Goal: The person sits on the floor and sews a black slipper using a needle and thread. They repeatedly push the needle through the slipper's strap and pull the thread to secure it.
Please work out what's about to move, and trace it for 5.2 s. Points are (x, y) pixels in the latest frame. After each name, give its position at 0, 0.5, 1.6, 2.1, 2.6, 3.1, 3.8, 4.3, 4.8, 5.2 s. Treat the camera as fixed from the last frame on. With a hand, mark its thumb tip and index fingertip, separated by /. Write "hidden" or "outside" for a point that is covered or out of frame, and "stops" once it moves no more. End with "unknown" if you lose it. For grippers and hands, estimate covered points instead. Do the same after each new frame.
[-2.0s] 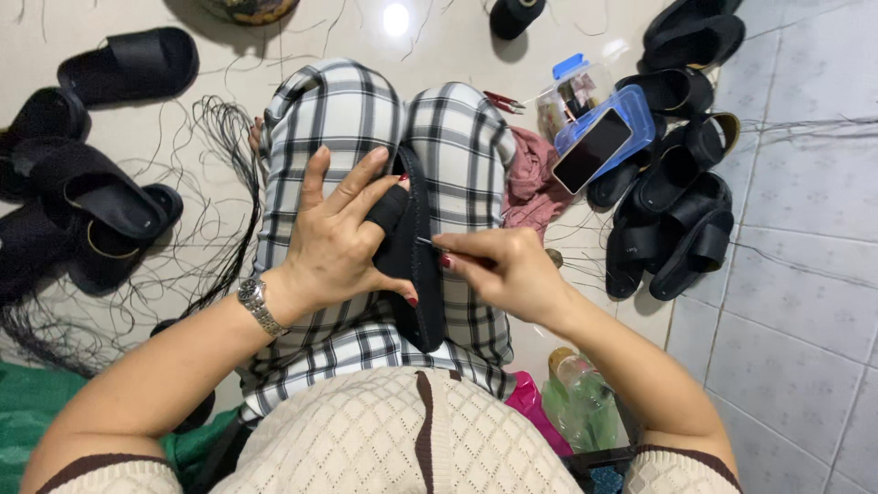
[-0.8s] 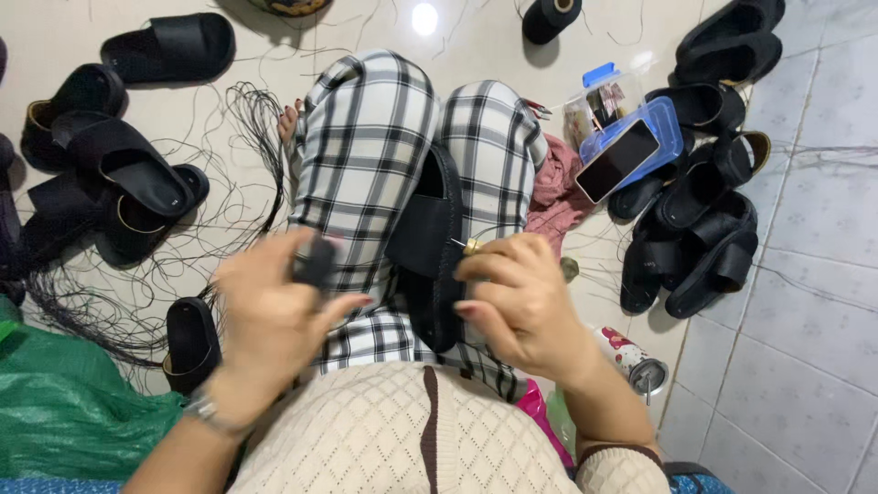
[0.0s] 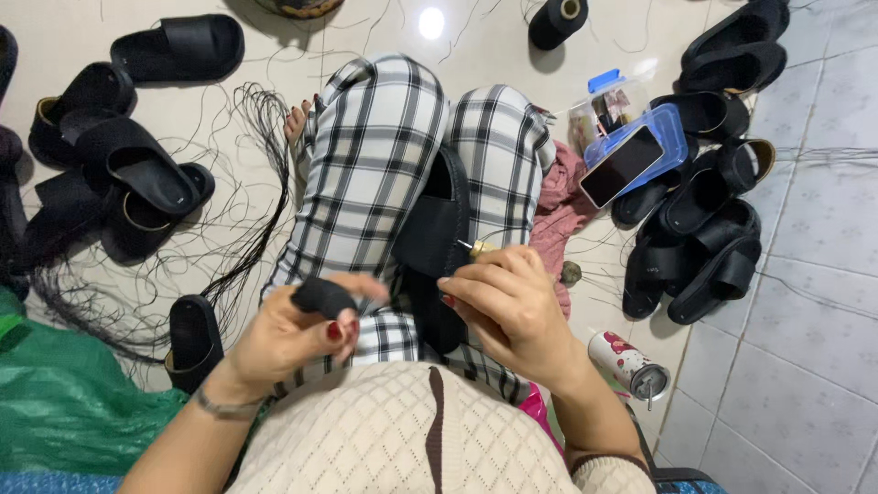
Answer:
wooden-handled sewing awl: (486, 251) (474, 254) (592, 292) (564, 291) (723, 273) (524, 278) (537, 241) (514, 251) (515, 254) (500, 250)
black sewing thread: hidden hidden (521, 268) (499, 267) (589, 239) (480, 269) (478, 255) hidden hidden hidden
left hand: (362, 325)/(368, 320) (392, 303)/(394, 302) (373, 298)/(379, 280) (354, 281)/(354, 264) (193, 264)/(176, 258) (371, 335)/(378, 300) (384, 340)/(365, 356) (397, 288)/(360, 174) (467, 297)/(413, 244) (463, 299)/(410, 242)
right hand: (451, 303)/(442, 293) (461, 272)/(458, 253) (610, 335)/(570, 286) (524, 296)/(519, 304) (721, 234)/(704, 232) (483, 277)/(486, 271) (499, 229)/(500, 233) (505, 267)/(475, 236) (526, 287)/(479, 237) (493, 267)/(473, 240)

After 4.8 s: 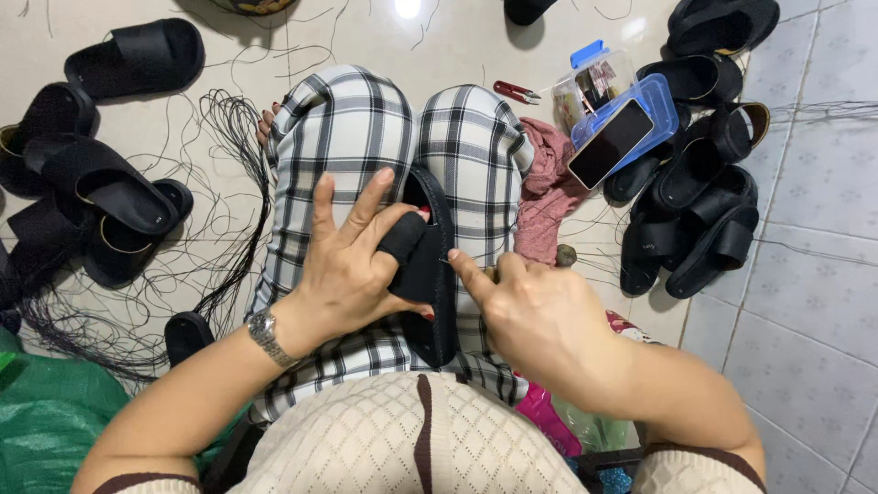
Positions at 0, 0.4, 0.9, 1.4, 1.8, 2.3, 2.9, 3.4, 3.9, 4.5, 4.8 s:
black slipper: (425, 268) (422, 273) (414, 281) (414, 281) (408, 274) (412, 271) stops
wooden-handled sewing awl: (491, 273) (474, 271) (485, 283) (507, 286) (458, 273) (463, 276) (569, 306) (508, 329) (708, 276) (522, 282) (492, 271)
black sewing thread: hidden hidden hidden hidden hidden hidden (490, 273) (463, 288) (565, 239) (459, 266) (445, 270)
left hand: (447, 316)/(388, 265) (445, 317)/(384, 262) (371, 295)/(333, 304) (381, 332)/(383, 319) (385, 300)/(386, 296) (388, 299)/(386, 294) (341, 323)/(338, 299) (318, 316)/(316, 298) (200, 310)/(185, 302) (356, 352)/(377, 303) (372, 353)/(340, 374)
right hand: (509, 301)/(456, 251) (472, 283)/(450, 256) (471, 286)/(450, 261) (399, 332)/(389, 304) (462, 273)/(454, 266) (472, 298)/(453, 271) (583, 356)/(525, 294) (471, 326)/(477, 325) (704, 243)/(671, 248) (477, 289)/(475, 288) (452, 268)/(456, 276)

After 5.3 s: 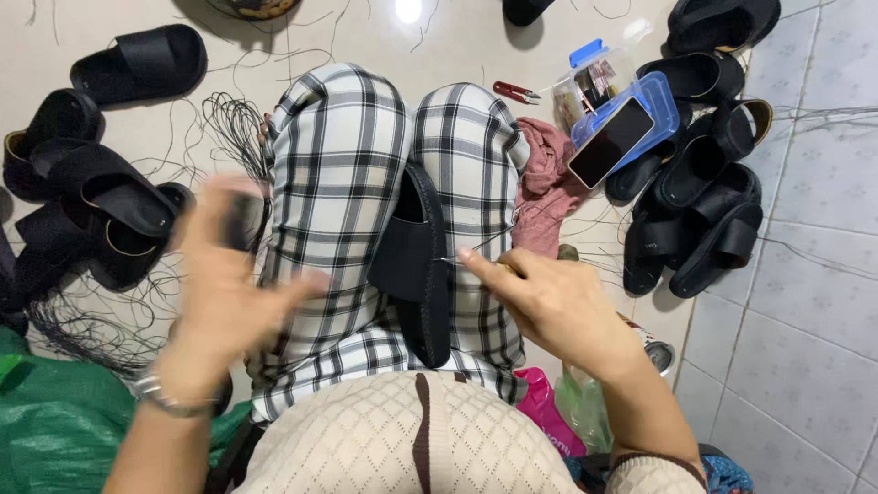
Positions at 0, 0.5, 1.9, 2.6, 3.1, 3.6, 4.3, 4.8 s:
wooden-handled sewing awl: (499, 269) (490, 271) (475, 270) (453, 262) (482, 273) (485, 265) (567, 342) (566, 305)
black sewing thread: (479, 243) (479, 243) hidden hidden hidden hidden (487, 292) (485, 286)
left hand: (311, 276)/(236, 223) (435, 320)/(379, 264) (350, 347)/(347, 325) (396, 293)/(394, 292) (347, 314)/(342, 294) (324, 310)/(305, 311) (418, 218)/(400, 206) (250, 312)/(246, 302)
right hand: (502, 277)/(470, 250) (496, 294)/(454, 247) (464, 268)/(455, 259) (463, 262)/(450, 256) (520, 282)/(472, 269) (501, 282)/(457, 248) (567, 334)/(541, 311) (518, 302)/(549, 273)

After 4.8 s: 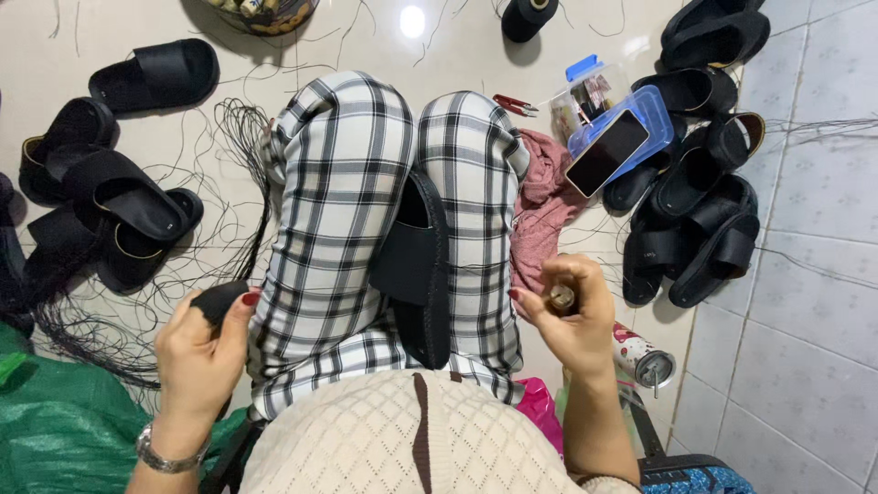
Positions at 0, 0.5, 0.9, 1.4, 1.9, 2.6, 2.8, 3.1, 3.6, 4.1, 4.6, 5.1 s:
wooden-handled sewing awl: (560, 296) (529, 285) (737, 247) (501, 281) (512, 270) (491, 262) (493, 261) (486, 268) (474, 253) (478, 264) (497, 271) (460, 254)
black sewing thread: (481, 280) (470, 263) (563, 235) (466, 258) (459, 260) hidden hidden hidden hidden hidden hidden hidden
left hand: (254, 304)/(250, 295) (314, 306)/(310, 297) (116, 297)/(84, 324) (371, 360)/(366, 357) (375, 329)/(343, 347) (380, 309)/(325, 180) (426, 324)/(414, 215) (441, 309)/(412, 228) (440, 310)/(384, 255) (389, 295)/(351, 277) (382, 341)/(383, 334) (402, 294)/(400, 287)
right hand: (514, 296)/(544, 267) (510, 294)/(490, 292) (721, 223)/(723, 214) (474, 255)/(482, 280) (473, 245)/(479, 260) (486, 272)/(451, 243) (507, 268)/(453, 240) (510, 282)/(452, 240) (481, 265)/(447, 244) (469, 274)/(453, 249) (403, 330)/(399, 322) (472, 266)/(460, 266)

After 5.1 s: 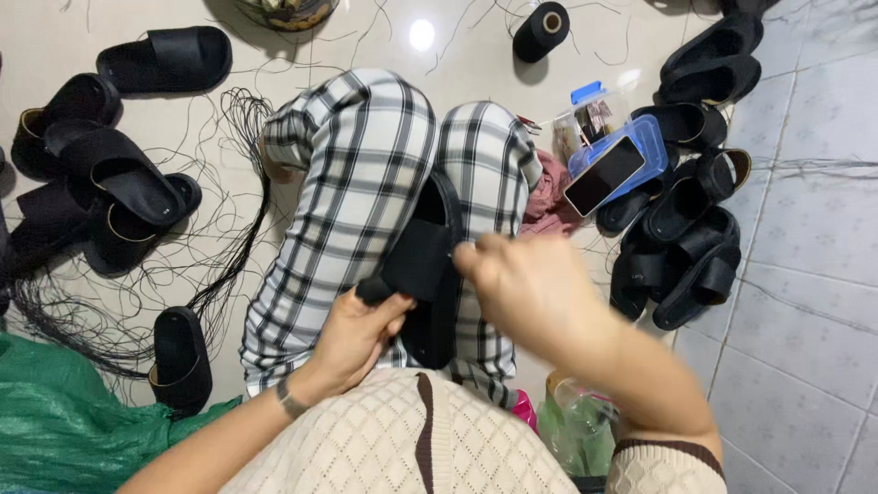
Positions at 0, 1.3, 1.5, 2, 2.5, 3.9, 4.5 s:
wooden-handled sewing awl: (477, 262) (636, 292) (752, 286) (523, 278) (527, 267) (508, 271) (488, 264)
black sewing thread: hidden (536, 253) (582, 249) (464, 265) (474, 265) hidden hidden
left hand: (410, 298)/(409, 291) (201, 301)/(202, 289) (196, 305)/(180, 296) (359, 314)/(354, 296) (380, 318)/(346, 326) (440, 320)/(409, 246) (454, 317)/(401, 254)
right hand: (486, 275)/(474, 274) (640, 255)/(657, 268) (740, 259)/(748, 235) (486, 279)/(481, 279) (494, 260)/(494, 267) (522, 285)/(476, 247) (493, 280)/(473, 250)

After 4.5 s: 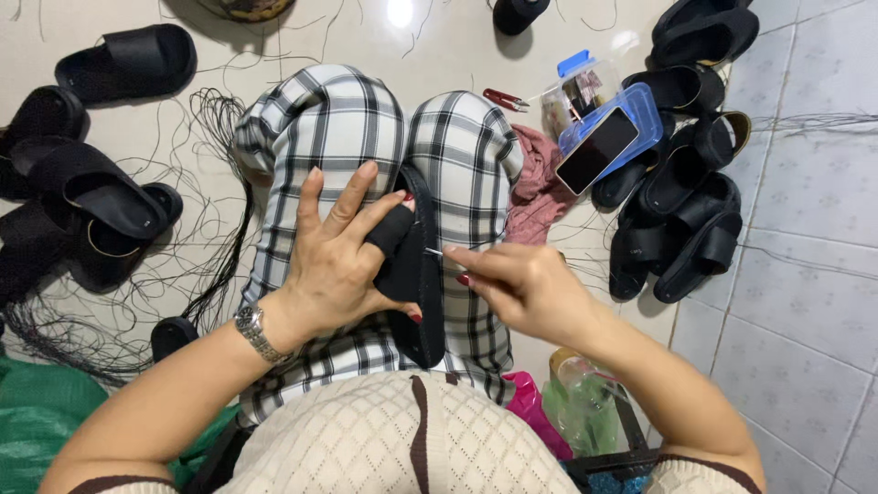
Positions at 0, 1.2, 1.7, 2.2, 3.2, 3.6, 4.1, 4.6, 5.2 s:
black slipper: (414, 268) (401, 271) (401, 275) (402, 273) (393, 272) (393, 272) (400, 274) (399, 269) (400, 261)
wooden-handled sewing awl: (465, 263) (498, 292) (449, 265) (461, 264) (453, 260) (484, 287) (443, 261) (452, 259) (453, 262)
left hand: (435, 320)/(374, 258) (370, 355)/(372, 339) (395, 303)/(390, 302) (418, 345)/(404, 320) (327, 324)/(312, 329) (372, 349)/(373, 331) (399, 305)/(391, 299) (404, 302)/(398, 307) (406, 303)/(405, 283)
right hand: (473, 279)/(448, 249) (385, 352)/(380, 344) (461, 272)/(457, 266) (472, 275)/(453, 257) (469, 277)/(456, 262) (372, 339)/(360, 334) (461, 267)/(450, 264) (472, 272)/(449, 258) (450, 270)/(438, 251)

